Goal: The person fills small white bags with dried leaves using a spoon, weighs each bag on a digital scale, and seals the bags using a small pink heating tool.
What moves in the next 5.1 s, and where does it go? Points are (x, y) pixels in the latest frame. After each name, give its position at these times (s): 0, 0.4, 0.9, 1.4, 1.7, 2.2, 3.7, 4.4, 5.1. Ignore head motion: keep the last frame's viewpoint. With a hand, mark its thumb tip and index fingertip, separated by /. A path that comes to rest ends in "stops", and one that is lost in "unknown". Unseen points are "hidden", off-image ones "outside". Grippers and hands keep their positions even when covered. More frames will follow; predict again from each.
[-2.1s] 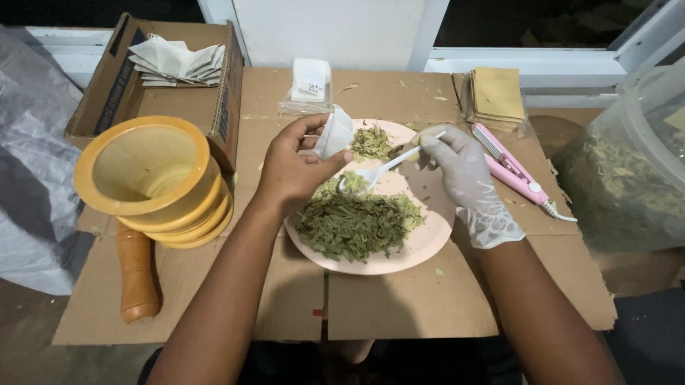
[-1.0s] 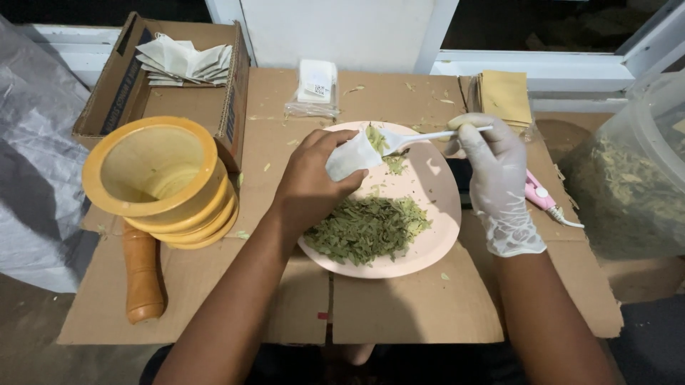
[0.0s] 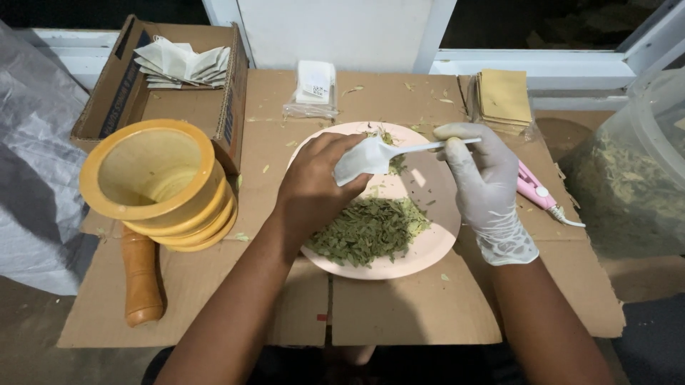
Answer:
small white tea bag: (362, 160) (362, 155) (341, 132) (341, 135) (345, 134) (362, 174) (376, 167) (378, 163) (375, 168)
white plastic spoon: (417, 148) (431, 141) (449, 121) (416, 139) (377, 173) (394, 198) stops
left hand: (368, 177)/(363, 137) (364, 172)/(359, 134) (351, 148)/(329, 117) (360, 153)/(318, 107) (367, 156)/(337, 138) (356, 161)/(362, 145) (364, 161)/(367, 167) (362, 162)/(363, 168) (369, 163)/(362, 167)
right hand: (449, 139)/(440, 134) (474, 139)/(463, 130) (512, 112)/(497, 106) (455, 128)/(448, 122) (403, 161)/(397, 156) (378, 185)/(382, 173) (389, 164)/(407, 148) (383, 175)/(403, 145) (390, 169)/(400, 128)

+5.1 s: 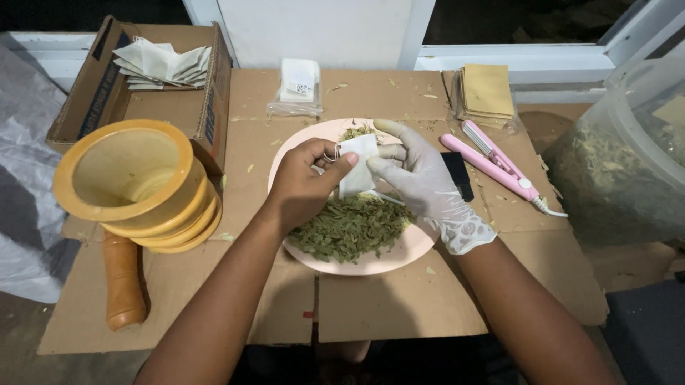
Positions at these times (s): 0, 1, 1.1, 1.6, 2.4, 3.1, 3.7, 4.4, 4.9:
small white tea bag: (358, 164) (350, 154) (346, 155) (363, 140) (373, 150) (366, 145) (374, 129) (463, 144) (468, 130)
left hand: (350, 158)/(344, 163) (344, 150)/(335, 122) (350, 152)/(328, 124) (347, 149)/(332, 116) (354, 159)/(343, 129) (346, 153)/(335, 129) (359, 154)/(362, 134) (454, 154)/(455, 152) (450, 147)/(451, 138)
right hand: (372, 164)/(382, 122) (370, 164)/(384, 115) (372, 159)/(392, 109) (382, 152)/(380, 132) (390, 143)/(405, 107) (386, 149)/(394, 123) (387, 143)/(388, 128) (480, 154)/(475, 145) (496, 155)/(499, 124)

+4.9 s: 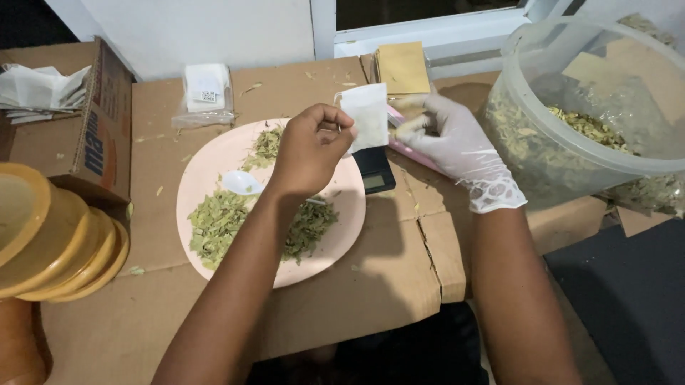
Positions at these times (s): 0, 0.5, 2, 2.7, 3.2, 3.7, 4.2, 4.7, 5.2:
small white tea bag: (365, 117) (360, 124) (360, 120) (363, 122) (371, 146) stops
left hand: (349, 137)/(351, 127) (346, 145)/(350, 137) (349, 146)/(352, 116) (360, 155)/(353, 120) (365, 180)/(361, 159) (369, 179)/(358, 134) (357, 169)/(360, 132) stops
right hand: (398, 138)/(398, 106) (392, 177)/(393, 133) (377, 140)/(368, 107) (383, 141)/(372, 115) (390, 156)/(383, 149) (390, 136)/(383, 125) stops

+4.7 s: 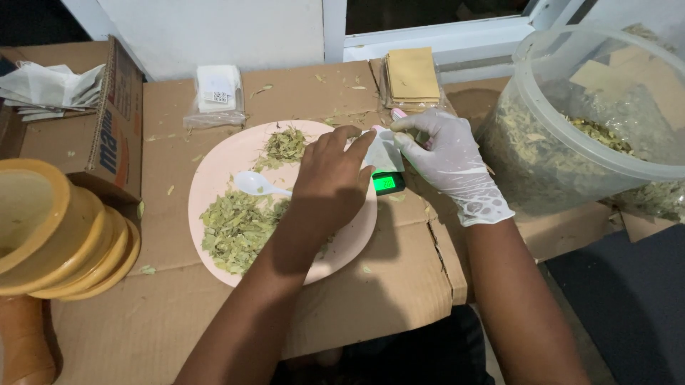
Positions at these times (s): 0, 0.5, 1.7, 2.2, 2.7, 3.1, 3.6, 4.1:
small white tea bag: (383, 151) (383, 151) (384, 150) (341, 117) (233, 135) (212, 155) (224, 163) (213, 163)
white plastic spoon: (277, 190) (277, 190) (277, 190) (275, 188) (273, 187) (276, 155) (288, 121) (287, 138)
left hand: (367, 171)/(370, 134) (370, 171)/(371, 136) (375, 171)/(373, 132) (333, 126)/(333, 125) (220, 138)/(214, 115) (206, 147)/(207, 146) (219, 157)/(224, 157) (219, 161)/(221, 159)
right hand: (401, 141)/(393, 128) (400, 140)/(392, 129) (395, 162)/(394, 158) (352, 147)/(360, 117) (288, 198)/(295, 184) (297, 166)/(291, 147) (306, 129)/(325, 92) (302, 142)/(310, 110)

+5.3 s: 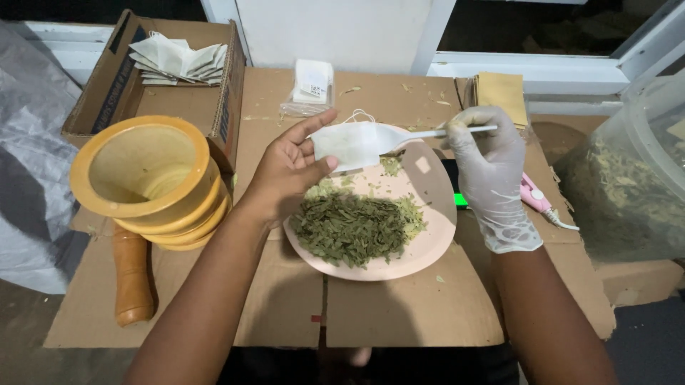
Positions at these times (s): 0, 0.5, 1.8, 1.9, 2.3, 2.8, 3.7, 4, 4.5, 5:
small white tea bag: (346, 145) (351, 146) (344, 145) (346, 150) (346, 148) (347, 148) (338, 161) (333, 158) (334, 161) (334, 166)
white plastic spoon: (420, 135) (423, 136) (400, 137) (391, 144) (397, 140) (392, 143) (386, 152) (385, 148) (382, 152) (376, 158)
left hand: (337, 163)/(331, 110) (344, 167)/(343, 128) (337, 171)/(331, 124) (339, 175)/(335, 129) (335, 177)/(332, 130) (337, 179)/(333, 126) (348, 182)/(343, 134) (342, 179)/(339, 132) (335, 176)/(338, 143) (339, 183)/(338, 151)
right hand: (447, 121)/(458, 122) (446, 125)/(450, 124) (433, 121)/(433, 122) (418, 131)/(419, 131) (435, 124)/(431, 129) (428, 130)/(421, 132) (405, 142)/(406, 138) (419, 135)/(413, 135) (413, 138)/(408, 140) (404, 147)/(402, 144)

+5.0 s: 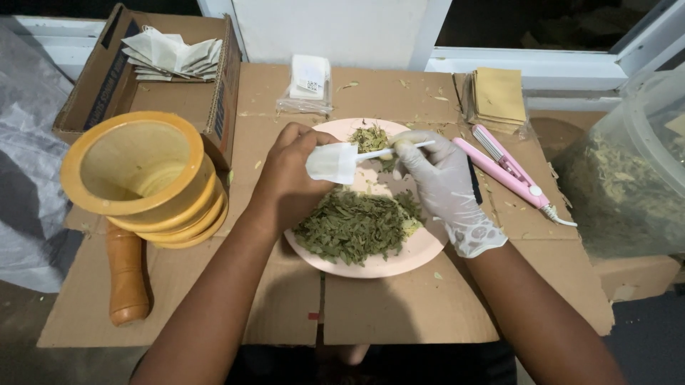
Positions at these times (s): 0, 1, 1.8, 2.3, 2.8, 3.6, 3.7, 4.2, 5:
small white tea bag: (332, 163) (321, 152) (326, 157) (320, 150) (323, 155) (325, 159) (325, 161) (329, 160) (322, 154)
white plastic spoon: (374, 154) (387, 142) (375, 150) (393, 140) (383, 145) (384, 145) (384, 148) (383, 147) (388, 142)
left hand: (337, 179)/(335, 148) (326, 167)/(320, 140) (332, 173)/(327, 140) (326, 163)/(319, 133) (327, 172)/(325, 135) (330, 173)/(324, 145) (329, 175)/(323, 150) (324, 173)/(326, 140) (312, 157)/(320, 128)
right hand: (402, 143)/(400, 140) (419, 129)/(418, 128) (404, 138)/(404, 134) (425, 125)/(423, 122) (411, 132)/(409, 132) (411, 134)/(414, 132) (409, 136)/(411, 134) (413, 136)/(410, 135) (418, 130)/(417, 130)

